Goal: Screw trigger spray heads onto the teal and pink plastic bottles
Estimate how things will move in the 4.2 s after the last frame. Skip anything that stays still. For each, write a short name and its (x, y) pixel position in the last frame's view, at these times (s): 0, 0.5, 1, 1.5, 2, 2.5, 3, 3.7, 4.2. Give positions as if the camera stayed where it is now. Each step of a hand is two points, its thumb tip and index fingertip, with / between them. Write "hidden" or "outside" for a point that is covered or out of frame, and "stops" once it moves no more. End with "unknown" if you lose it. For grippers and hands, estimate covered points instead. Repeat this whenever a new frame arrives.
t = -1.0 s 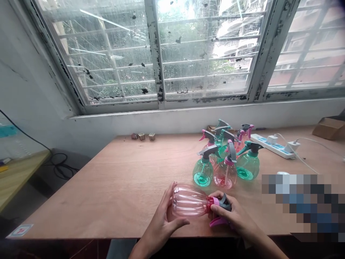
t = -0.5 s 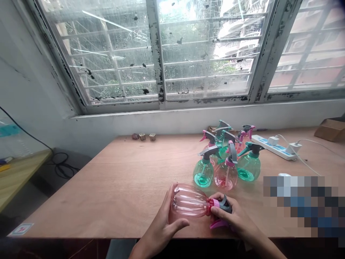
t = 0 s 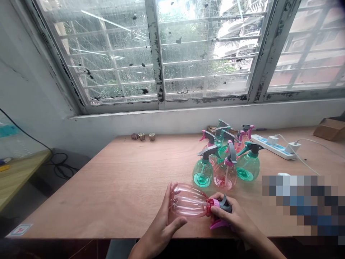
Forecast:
left hand: (184, 218)/(172, 183) (185, 218)/(176, 184) (185, 217)/(176, 183) (185, 221)/(176, 184) (186, 220)/(176, 185) (185, 219)/(175, 184) (184, 220)/(174, 183) (184, 221)/(174, 183) (187, 225)/(177, 186)
right hand: (210, 207)/(210, 207) (213, 204)/(213, 206) (213, 204)/(214, 207) (214, 203)/(214, 207) (212, 206)/(212, 207) (212, 205)/(211, 203) (211, 208)/(211, 203) (211, 208)/(209, 205) (218, 195)/(209, 204)

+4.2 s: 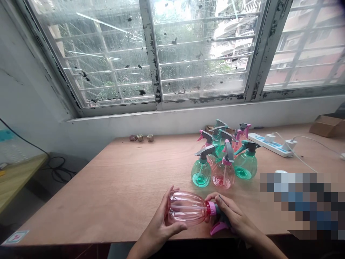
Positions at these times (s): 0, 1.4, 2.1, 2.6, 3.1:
pink spray bottle with pink and grey trigger head: (191, 209) (197, 210) (163, 167) (187, 153) (189, 155)
left hand: (186, 226)/(175, 187) (191, 232)/(182, 195) (164, 174)/(157, 164) (186, 155)/(184, 150) unknown
right hand: (216, 195)/(207, 205) (217, 190)/(207, 195) (217, 192)/(203, 202) (212, 197)/(206, 207) (209, 207)/(205, 212)

